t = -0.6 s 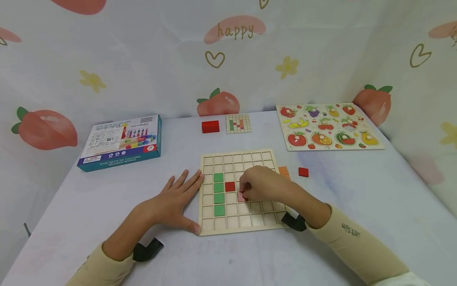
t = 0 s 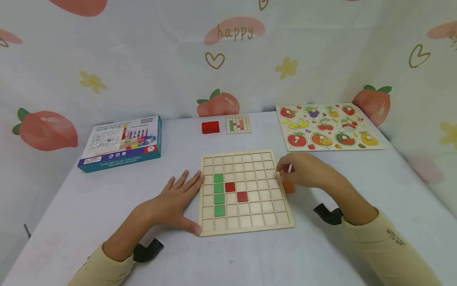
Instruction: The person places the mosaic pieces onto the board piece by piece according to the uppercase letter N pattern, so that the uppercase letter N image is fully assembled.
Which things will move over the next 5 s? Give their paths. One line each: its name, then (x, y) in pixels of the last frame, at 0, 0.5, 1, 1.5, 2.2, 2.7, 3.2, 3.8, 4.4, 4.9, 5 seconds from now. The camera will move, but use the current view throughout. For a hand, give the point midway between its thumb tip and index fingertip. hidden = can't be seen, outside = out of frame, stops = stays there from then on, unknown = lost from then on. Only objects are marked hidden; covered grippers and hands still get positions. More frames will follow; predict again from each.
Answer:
red square tile: (303, 172) (303, 172) (303, 172) (299, 173) (293, 175) (273, 189) (257, 203) (255, 208) stops
right hand: (279, 177) (299, 175) (300, 175) (297, 173) (290, 176) (272, 188) (257, 203) (256, 214) (264, 213) (288, 193) (287, 192)

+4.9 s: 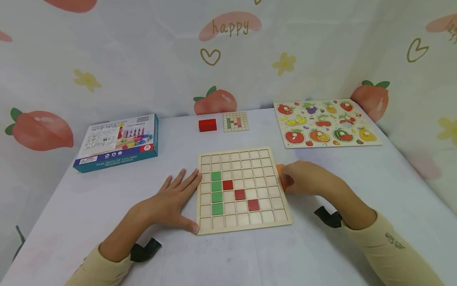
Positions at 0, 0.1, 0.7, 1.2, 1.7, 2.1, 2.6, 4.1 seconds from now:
orange square tile: (284, 187) (284, 187) (285, 186) (286, 188) (273, 183) (259, 188) (251, 193) (251, 194)
right hand: (286, 191) (285, 190) (285, 190) (286, 189) (272, 184) (258, 188) (251, 193) (282, 181)

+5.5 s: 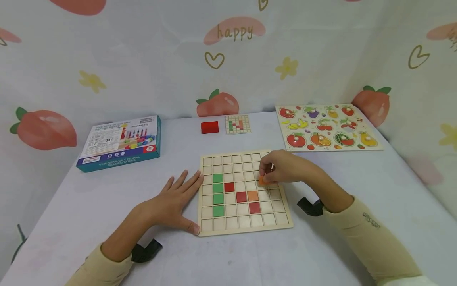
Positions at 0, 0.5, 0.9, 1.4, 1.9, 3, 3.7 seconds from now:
orange square tile: (263, 181) (251, 186) stops
orange square tile: (282, 169) (282, 169) (282, 169) (282, 169) (286, 169) (273, 167) (249, 176)
right hand: (262, 180) (249, 184) (251, 181) (278, 167) (285, 170) (273, 166) (249, 174)

